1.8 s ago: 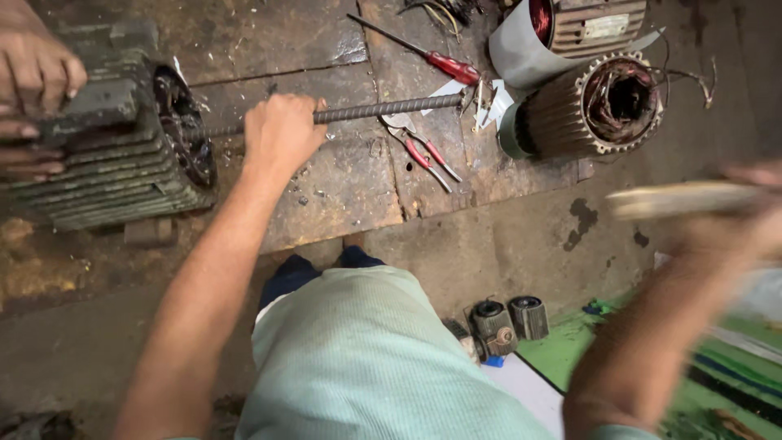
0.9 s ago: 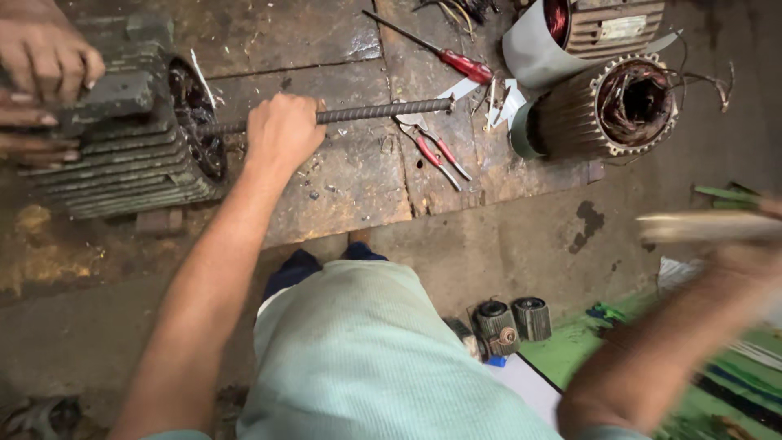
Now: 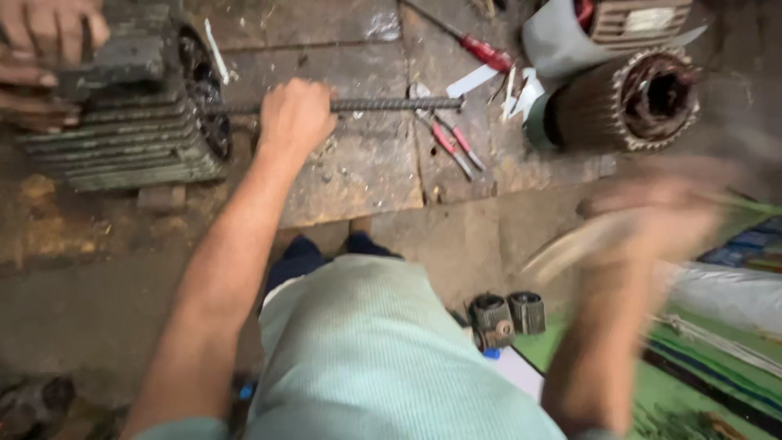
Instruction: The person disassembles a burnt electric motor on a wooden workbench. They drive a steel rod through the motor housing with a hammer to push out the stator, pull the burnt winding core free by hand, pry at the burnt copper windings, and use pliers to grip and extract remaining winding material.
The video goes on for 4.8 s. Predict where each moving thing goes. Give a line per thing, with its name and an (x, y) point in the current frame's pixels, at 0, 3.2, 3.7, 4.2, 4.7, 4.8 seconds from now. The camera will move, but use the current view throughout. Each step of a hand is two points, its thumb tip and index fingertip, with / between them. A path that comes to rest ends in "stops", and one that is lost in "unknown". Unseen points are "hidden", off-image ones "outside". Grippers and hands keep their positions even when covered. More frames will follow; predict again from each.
wooden-handled hammer: (623, 220) hidden (451, 250) (674, 198) (520, 243) (592, 252)
forked ribbed steel rod: (303, 106) (255, 108) (240, 105) (248, 110) (232, 115) (231, 119)
left hand: (321, 111)/(321, 103) (280, 111)/(279, 106) (265, 106)/(267, 101) (270, 107)/(270, 108) (256, 112)/(259, 112) (256, 115)/(258, 116)

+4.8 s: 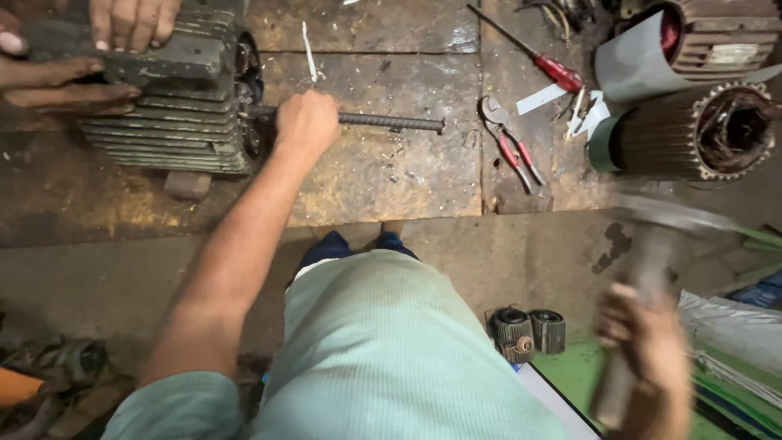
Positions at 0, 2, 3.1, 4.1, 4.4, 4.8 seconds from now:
wooden-handled hammer: (648, 275) (715, 313) (434, 240) (430, 218) (498, 197) (406, 186)
forked ribbed steel rod: (303, 116) (277, 111) stops
bundle of burnt copper windings: hidden hidden hidden (88, 109) (99, 115) (46, 105)
left hand: (325, 114)/(326, 114) (114, 53)/(111, 50) (90, 29)/(119, 68) (52, 63)/(42, 66) (65, 72)/(56, 81) outside/(3, 89)
right hand: (624, 297)/(623, 303) (780, 266)/(765, 271) (426, 263)/(427, 254) (433, 250)/(429, 231) (487, 198)/(488, 205) (410, 209)/(405, 196)

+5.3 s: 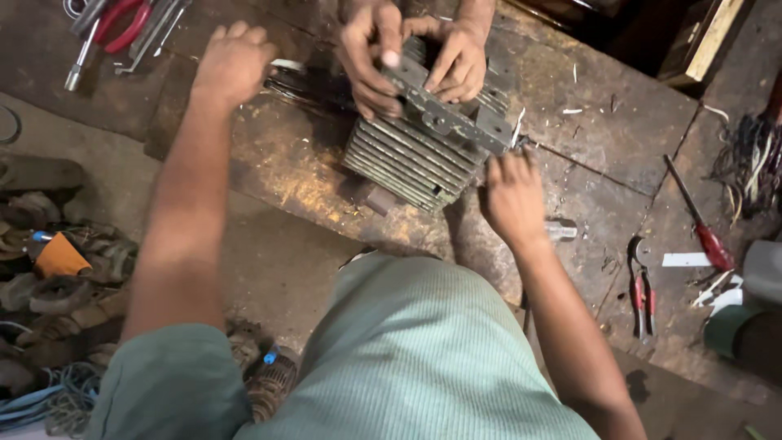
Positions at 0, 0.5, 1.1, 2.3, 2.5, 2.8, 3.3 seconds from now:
forked ribbed steel rod: (495, 193) (497, 201) (593, 239) (626, 230) stops
green finned motor housing: (425, 132) (425, 132) (398, 129) (492, 200) (495, 200) (495, 200) (501, 203)
red-handled screwdriver: (701, 226) (701, 226) (701, 226) (692, 220) (691, 218) (695, 240) (603, 327)
bundle of burnt copper windings: (293, 83) (240, 45) (240, 45) hidden hidden hidden hidden
left hand: (267, 69)/(271, 61) (300, 74)/(288, 60) (332, 107)/(337, 88) (506, 268)/(493, 236) (488, 280)/(477, 251) (422, 281)/(412, 263) (461, 278)/(480, 223)
right hand: (485, 185)/(494, 158) (549, 247)/(575, 243) (607, 343)/(625, 355) (696, 221)/(718, 218) (683, 226)/(706, 217) (691, 259)/(695, 248) (603, 356)/(620, 332)

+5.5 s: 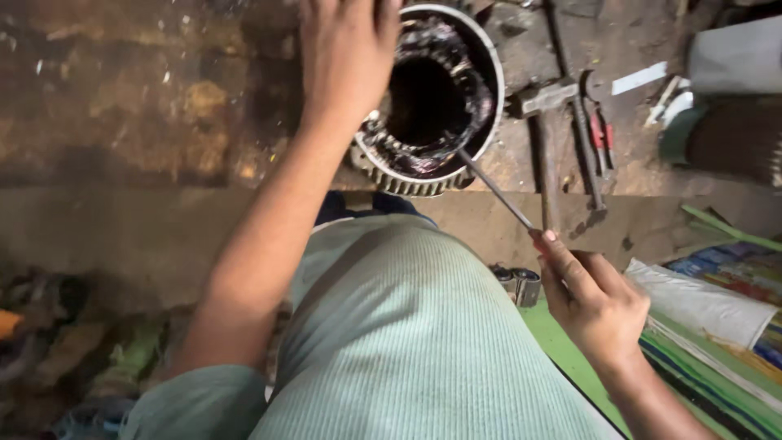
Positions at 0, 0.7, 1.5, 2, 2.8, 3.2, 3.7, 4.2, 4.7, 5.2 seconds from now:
green finned motor housing: hidden (420, 94) (407, 91) (397, 85) (406, 94) outside outside outside (417, 69) (405, 87)
red-handled screwdriver: (533, 232) (532, 190) (614, 49) (592, 62) (600, 49) stops
right hand: (550, 256)/(548, 227) (582, 211)/(575, 191) (657, 40)/(673, 11) (593, 86)/(605, 78) (466, 21)/outside outside outside outside (510, 116)/(536, 46) (482, 108)/(479, 86)

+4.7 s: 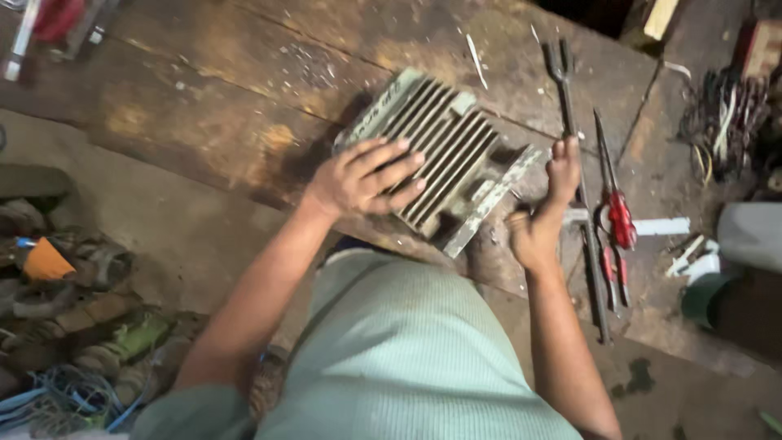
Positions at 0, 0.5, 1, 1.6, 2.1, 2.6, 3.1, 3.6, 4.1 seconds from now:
forked ribbed steel rod: (580, 189) (580, 189) (580, 189) (580, 189) (577, 187) (593, 191) (518, 263) (516, 219) (526, 205)
green finned motor housing: (434, 159) (422, 170) (390, 136) (382, 136) (378, 134) (401, 160) (383, 140) (390, 144) (391, 141)
left hand: (407, 180)/(426, 176) (392, 193)/(375, 163) (350, 89)/(379, 77) (310, 128)/(316, 94) (433, 198)/(413, 187) (417, 218)/(399, 209) (287, 93)/(284, 82) (334, 89)/(359, 91) (304, 69)/(305, 66)
right hand: (507, 218)/(539, 169) (487, 206)/(483, 185) (404, 216)/(403, 185) (490, 232)/(508, 205) (578, 258)/(608, 253) (610, 273)/(621, 272) (583, 334)/(597, 332) (563, 271)/(578, 271) (554, 231)/(576, 229)

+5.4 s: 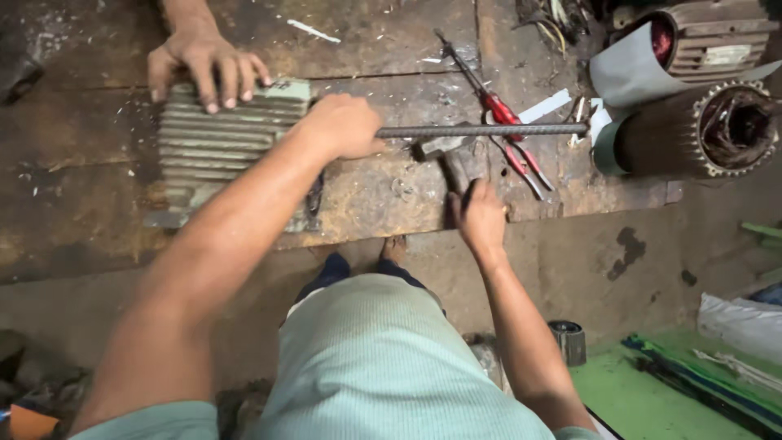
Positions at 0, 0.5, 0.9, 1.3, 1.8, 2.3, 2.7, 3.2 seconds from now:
wooden-handled hammer: (464, 189) (533, 262) (551, 262) (568, 262) (537, 256) (508, 249) (600, 257) hidden
forked ribbed steel rod: (428, 132) (417, 141) (412, 154) (385, 179) (408, 124) (397, 91) (396, 123) (397, 130)
left hand: (376, 149)/(366, 136) (377, 156)/(361, 143) (369, 164)/(360, 154) (347, 187)/(344, 177) (350, 140)/(331, 131) (339, 135)/(320, 125) (345, 146)/(328, 142) (340, 145)/(326, 137)
right hand: (451, 192)/(475, 185) (520, 266)/(515, 253) unknown

